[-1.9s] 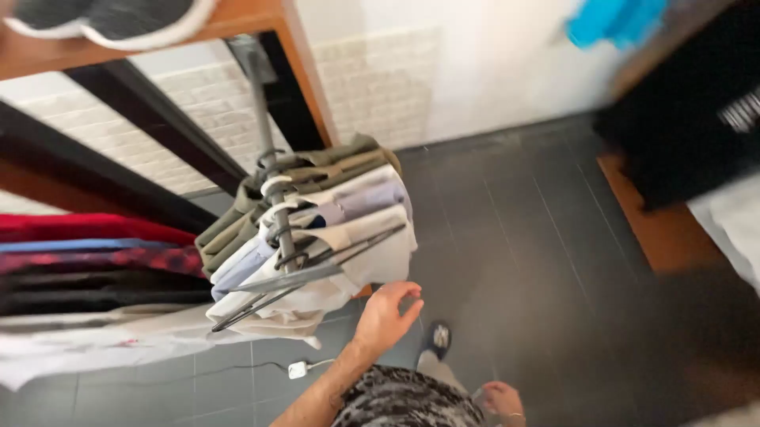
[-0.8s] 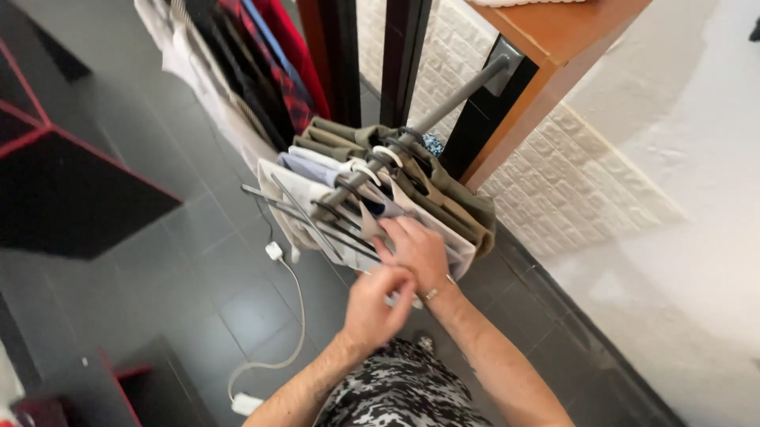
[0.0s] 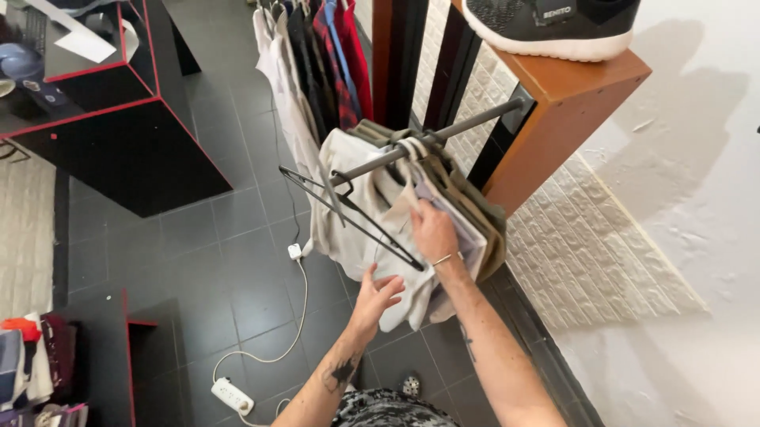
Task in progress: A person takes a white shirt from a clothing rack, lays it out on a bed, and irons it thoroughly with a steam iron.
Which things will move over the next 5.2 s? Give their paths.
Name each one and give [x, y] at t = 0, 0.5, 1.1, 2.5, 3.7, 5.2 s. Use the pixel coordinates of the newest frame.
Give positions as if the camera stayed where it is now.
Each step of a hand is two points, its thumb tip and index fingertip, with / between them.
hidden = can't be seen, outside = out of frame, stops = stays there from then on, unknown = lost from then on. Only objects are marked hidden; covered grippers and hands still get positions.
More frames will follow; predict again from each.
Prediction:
white button-up shirt: [374, 231] [369, 240] [362, 242] [449, 301] [382, 409] [199, 410]
black plastic hanger: [392, 178] [379, 176] [364, 176] [430, 294] [337, 409] [92, 410]
left hand: [402, 278]/[372, 266] [405, 278]/[395, 266] [397, 286]/[388, 268] [400, 318]/[395, 317] outside outside
right hand: [413, 210]/[417, 215] [393, 214]/[399, 218] [377, 212]/[384, 216] [467, 276]/[465, 274] [375, 280]/[381, 278] [152, 340]/[133, 331]

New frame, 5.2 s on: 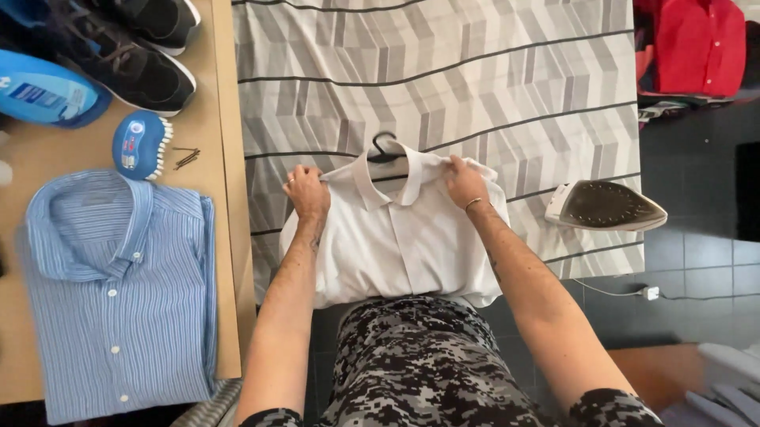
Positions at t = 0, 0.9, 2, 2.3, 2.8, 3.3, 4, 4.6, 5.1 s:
black plastic hanger: [386, 158] [375, 147] stops
left hand: [322, 183]/[320, 177] [392, 194]/[390, 192] [392, 185]/[393, 188] [391, 181]/[391, 184] [388, 184]/[388, 185] [390, 187]/[390, 185] [390, 195]/[391, 191] [391, 197]/[390, 189] [390, 203]/[385, 202]
right hand: [449, 177]/[452, 156] [398, 205]/[394, 195] [389, 188]/[391, 187] [389, 186]/[398, 181] [386, 190]/[396, 183] [388, 189]/[395, 181] [391, 195]/[397, 189] [390, 183]/[396, 190] [399, 176]/[401, 176]

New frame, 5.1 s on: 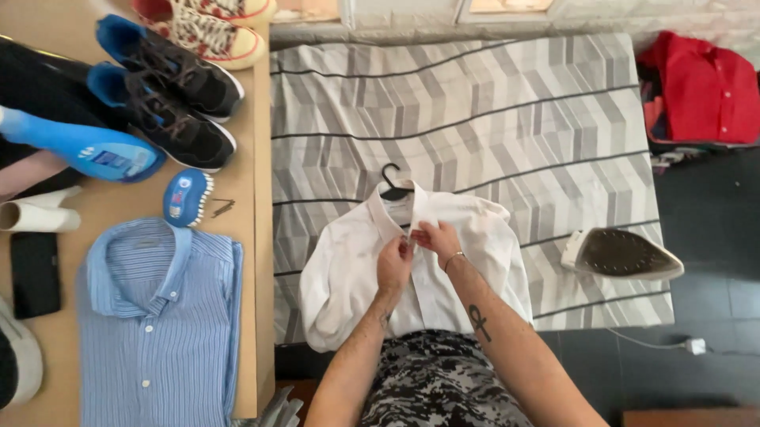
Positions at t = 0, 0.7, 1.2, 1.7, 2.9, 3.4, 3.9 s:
left hand: [411, 246]/[406, 245] [412, 249]/[410, 247] [418, 257]/[414, 246] [407, 253]/[406, 246] [411, 252]/[412, 253] [408, 251]/[406, 251] [376, 230]/[373, 230]
right hand: [419, 221]/[422, 221] [418, 256]/[416, 248] [419, 256]/[416, 250] [428, 246]/[426, 247] [410, 257]/[413, 255] [424, 246]/[425, 240] [399, 226]/[392, 221]

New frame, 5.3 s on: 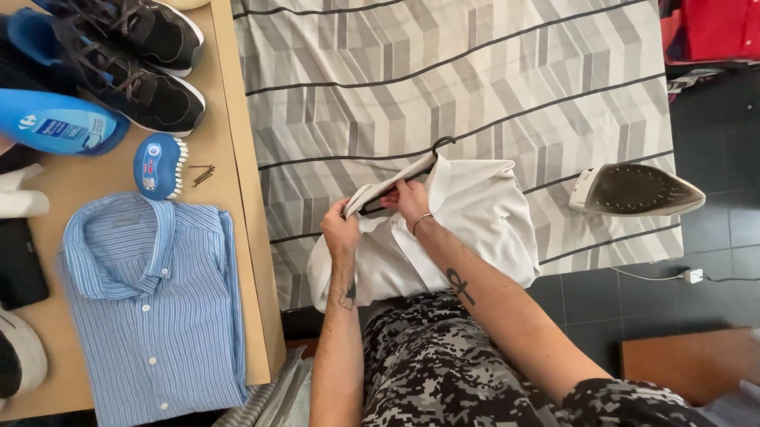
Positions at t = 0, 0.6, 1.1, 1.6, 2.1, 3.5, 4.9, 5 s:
white button-up shirt: [427, 237] [424, 228] [439, 211] [467, 217] stops
black plastic hanger: [416, 176] [417, 160] [348, 206] [524, 292] outside outside outside outside
left hand: [351, 215]/[352, 200] [363, 200]/[355, 188] [352, 178]/[367, 175] [439, 222]/[463, 235] [599, 332]/[610, 318] [668, 372]/[664, 368] [620, 352]/[619, 344] [630, 367]/[629, 360]
right hand: [397, 179]/[392, 186] [394, 160]/[386, 170] [385, 255]/[378, 266] [543, 348]/[525, 340] outside outside outside [614, 425]/[608, 422]

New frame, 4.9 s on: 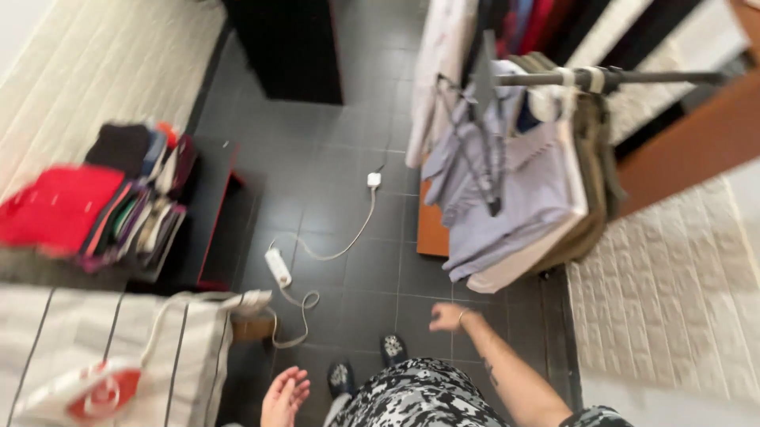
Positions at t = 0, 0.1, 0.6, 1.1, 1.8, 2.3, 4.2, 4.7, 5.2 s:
left hand: [293, 378]/[295, 367] [290, 390]/[294, 379] outside outside outside outside outside outside outside
right hand: [429, 329]/[431, 313] [426, 343]/[428, 343] [419, 315]/[422, 316] [330, 403]/[333, 397] outside outside outside unknown

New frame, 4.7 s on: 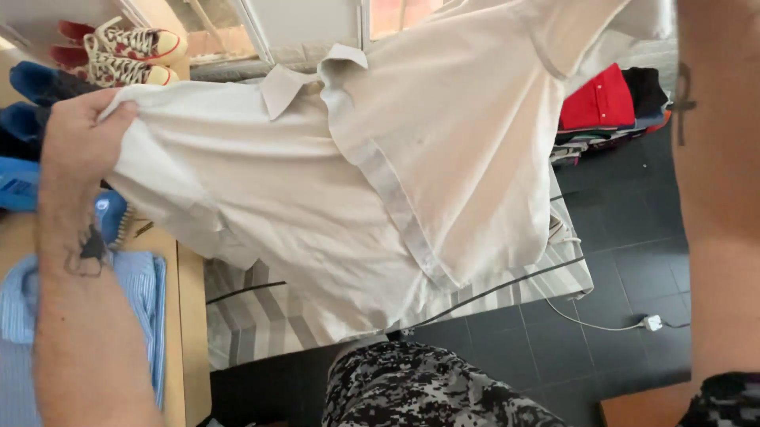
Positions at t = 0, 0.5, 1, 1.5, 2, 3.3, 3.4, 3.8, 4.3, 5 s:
white button-up shirt: [374, 178] [372, 167] [369, 169] [369, 174] [348, 179] [349, 193] stops
left hand: [130, 104]/[138, 95] [234, 72]/[233, 55] [311, 278]/[289, 272] [312, 274]/[307, 278] [245, 299]/[245, 299] [239, 316]/[240, 322] [238, 320]/[240, 326] [259, 323]/[253, 330] [302, 319]/[295, 319] [301, 329]/[303, 348]

